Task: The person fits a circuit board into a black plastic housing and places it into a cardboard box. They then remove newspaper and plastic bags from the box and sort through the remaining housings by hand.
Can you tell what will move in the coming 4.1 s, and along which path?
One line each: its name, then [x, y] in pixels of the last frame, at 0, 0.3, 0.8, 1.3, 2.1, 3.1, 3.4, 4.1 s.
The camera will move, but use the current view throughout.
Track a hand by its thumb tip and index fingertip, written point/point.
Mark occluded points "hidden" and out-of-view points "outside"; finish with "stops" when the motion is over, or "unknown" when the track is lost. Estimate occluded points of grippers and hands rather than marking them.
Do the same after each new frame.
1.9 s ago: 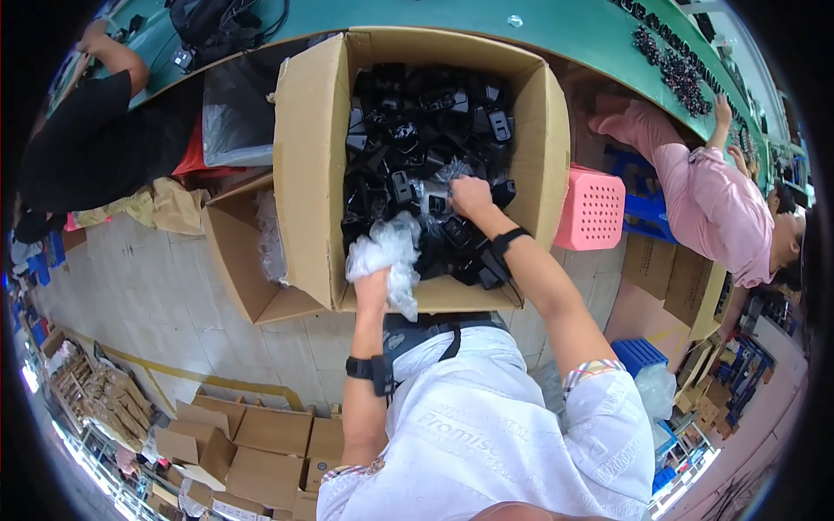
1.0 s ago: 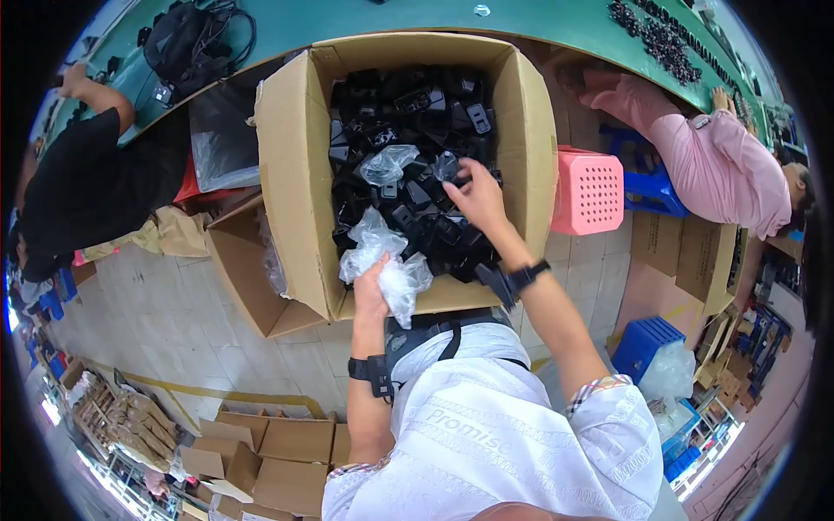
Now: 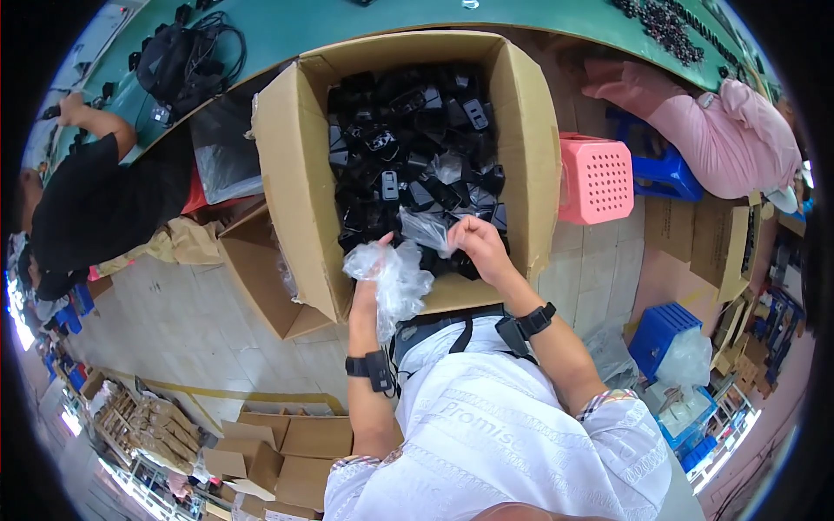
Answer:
bunch of crumpled clear plastic bags: [391, 276] [403, 262] [391, 265] [397, 270] [416, 279] [392, 270] [396, 276] [397, 280]
small clear plastic bag: [425, 229] [429, 252] hidden hidden hidden hidden hidden hidden
left hand: [382, 258]/[391, 237] [413, 253]/[416, 236] [393, 263]/[388, 253] [397, 273]/[386, 260] [416, 272]/[413, 259] [387, 259]/[385, 248] [390, 271]/[391, 259] [397, 262]/[402, 257]
right hand: [458, 236]/[460, 241] [455, 270]/[458, 268] [475, 198]/[476, 193] [472, 183]/[477, 183] [478, 165]/[479, 152] [441, 172]/[441, 161] [428, 158]/[436, 153] [420, 280]/[418, 272]

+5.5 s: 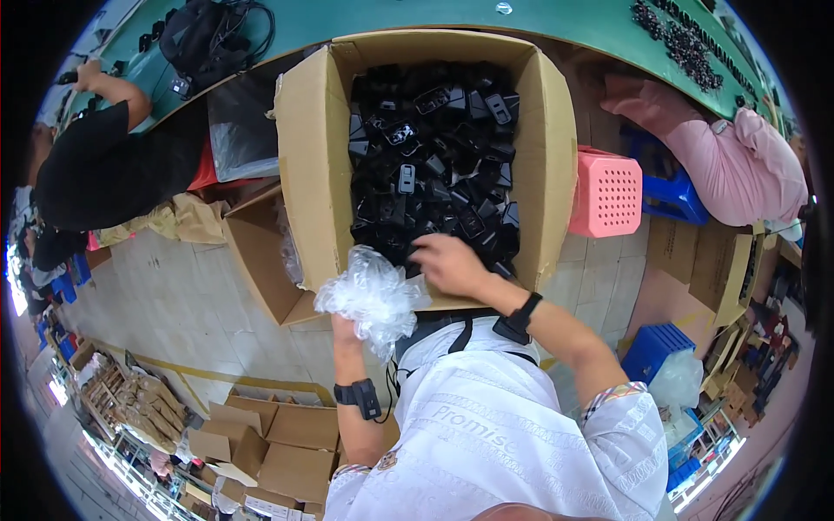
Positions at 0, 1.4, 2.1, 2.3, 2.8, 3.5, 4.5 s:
bunch of crumpled clear plastic bags: [373, 297] [356, 311] [367, 301] [368, 304] [363, 305] [379, 293] [355, 304]
small wad of clear plastic bags: hidden [417, 229] [428, 238] [417, 224] [464, 254] [470, 275] [475, 248]
left hand: [341, 294]/[358, 272] [353, 316]/[343, 297] [369, 312]/[357, 290] [367, 312]/[355, 293] [366, 314]/[351, 292] [377, 299]/[373, 282] [353, 309]/[340, 288]
right hand: [429, 267]/[417, 256] [423, 214]/[429, 210] [428, 206]/[435, 197] [427, 193]/[436, 191] [460, 222]/[465, 228] [459, 236]/[454, 229] [470, 217]/[478, 215]

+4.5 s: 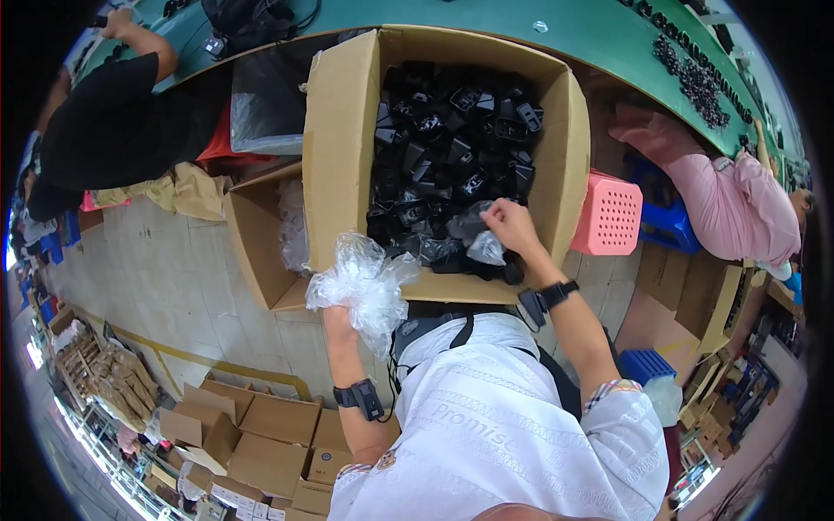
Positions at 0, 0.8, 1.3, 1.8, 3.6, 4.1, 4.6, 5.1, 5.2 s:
bunch of crumpled clear plastic bags: [362, 289] [347, 292] [348, 289] [346, 296] [355, 291] [339, 297] [349, 295] stops
small wad of clear plastic bags: [486, 247] [439, 262] [474, 266] [438, 269] [419, 236] [440, 229] [399, 241] stops
left hand: [360, 294]/[348, 272] [339, 296]/[332, 277] [344, 294]/[333, 276] [337, 298]/[334, 280] [348, 295]/[340, 276] [332, 300]/[327, 282] [340, 300]/[335, 283] stops
right hand: [485, 217]/[492, 217] [426, 243]/[429, 239] [462, 230]/[475, 231] [411, 251]/[423, 240] [409, 218]/[411, 207] [449, 208]/[454, 205] [397, 221]/[399, 214] [395, 214]/[399, 208] [397, 211]/[401, 207]

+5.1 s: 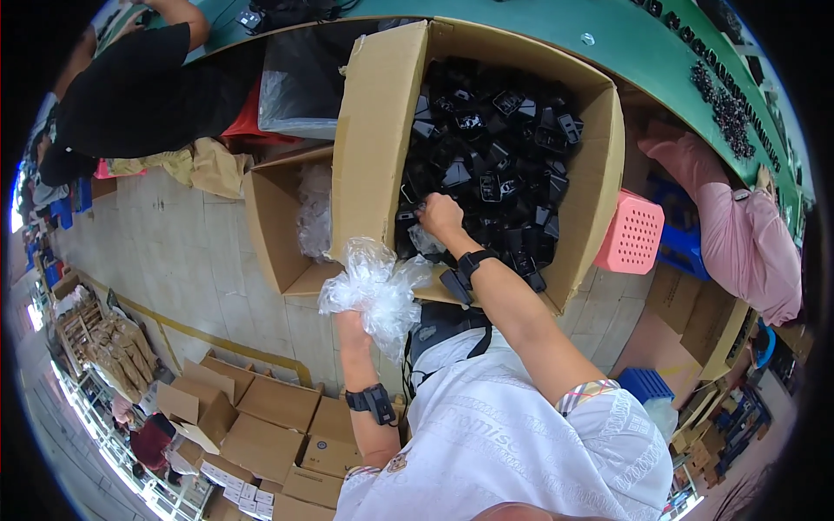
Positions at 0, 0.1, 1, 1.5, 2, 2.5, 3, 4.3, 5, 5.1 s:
bunch of crumpled clear plastic bags: [374, 292] [374, 293] [364, 292] [355, 291] [374, 280] [425, 255] [373, 270] hidden hidden hidden
small wad of clear plastic bags: [425, 238] [425, 235] [427, 240] [464, 253] [489, 243] [437, 243] hidden hidden hidden hidden
left hand: [366, 295]/[361, 277] [367, 295]/[360, 276] [349, 297]/[350, 278] [346, 308]/[336, 299] [358, 284]/[353, 268] [439, 242]/[440, 218] [374, 253]/[384, 243] [297, 242]/[292, 233] [390, 272]/[391, 265] [391, 271]/[394, 264]
right hand: [423, 212]/[427, 206] [425, 209]/[429, 205] [426, 213]/[424, 209] [458, 224]/[458, 222] [496, 215]/[496, 211] [433, 239]/[438, 226] [390, 284]/[365, 247] [486, 222]/[486, 214] [410, 246]/[418, 231] [415, 236]/[419, 229]

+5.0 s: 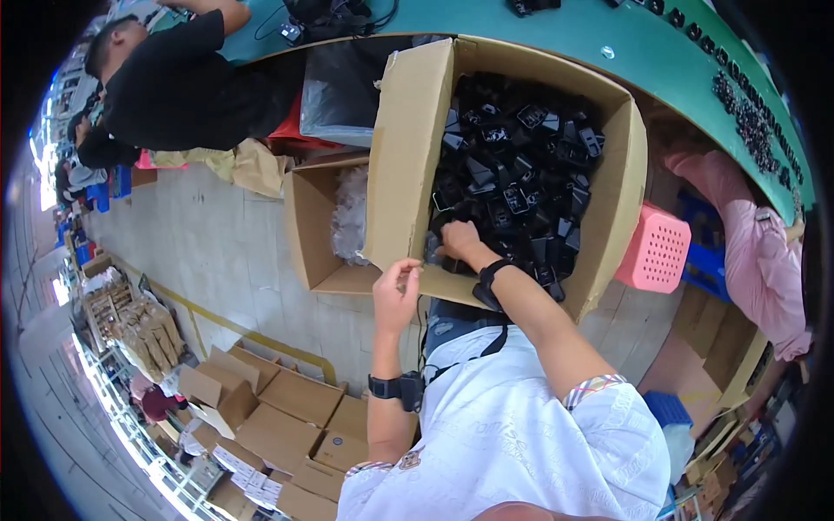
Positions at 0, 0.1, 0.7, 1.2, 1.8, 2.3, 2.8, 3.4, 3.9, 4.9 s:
small clear plastic bag: [434, 247] [438, 248] [462, 240] [447, 267] [453, 276] [451, 272] [462, 269] [468, 270] [466, 261] [470, 212]
small clear plastic bag: hidden hidden hidden hidden hidden hidden [465, 215] [463, 242] [483, 218] hidden
small clear plastic bag: hidden hidden hidden hidden hidden hidden [442, 203] [442, 203] [442, 203] [468, 234]
left hand: [414, 271]/[416, 264] [416, 269]/[419, 263] [454, 246]/[454, 262] [437, 262]/[437, 254] [450, 274]/[450, 266] [450, 275]/[451, 266] [457, 255]/[456, 252] [465, 243]/[468, 234] [467, 231]/[465, 227] [465, 198]/[458, 201]
right hand: [439, 251]/[448, 237] [444, 241]/[448, 235] [468, 279]/[472, 274] [459, 217]/[459, 212] [461, 207]/[462, 187] [456, 205]/[456, 178] [481, 225]/[482, 213] [487, 251]/[493, 241] [520, 214]/[517, 216] [467, 246]/[473, 236]

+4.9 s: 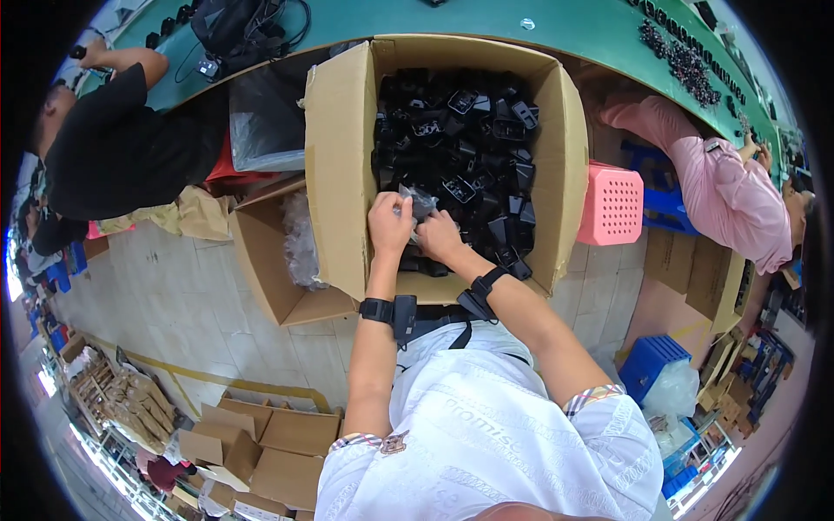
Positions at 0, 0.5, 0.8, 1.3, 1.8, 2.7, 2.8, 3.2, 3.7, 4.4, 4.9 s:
small clear plastic bag: [416, 212] [421, 230] [435, 237] [425, 255] [413, 256] [400, 258] [403, 261] [409, 270] [408, 266] [419, 262] [414, 263]
small clear plastic bag: [420, 234] [478, 255] [481, 247] [484, 264] [423, 273] hidden hidden hidden hidden hidden hidden
left hand: [408, 199]/[402, 204] [406, 212]/[402, 224] [432, 218]/[426, 227] [427, 228]/[424, 232] [407, 242]/[416, 233] [411, 248]/[394, 232] [410, 254]/[393, 234] [413, 271]/[403, 243] [400, 257]/[402, 252] [419, 260]/[416, 254] [422, 263]/[418, 257]
right hand: [421, 246]/[425, 235] [468, 222]/[466, 218] [459, 210]/[461, 208] [461, 223]/[472, 231] [438, 268]/[437, 259] [491, 241]/[489, 235] [500, 244]/[499, 240] [469, 232]/[459, 231] [482, 220]/[485, 209] [483, 223]/[491, 220] [487, 218]/[491, 215]

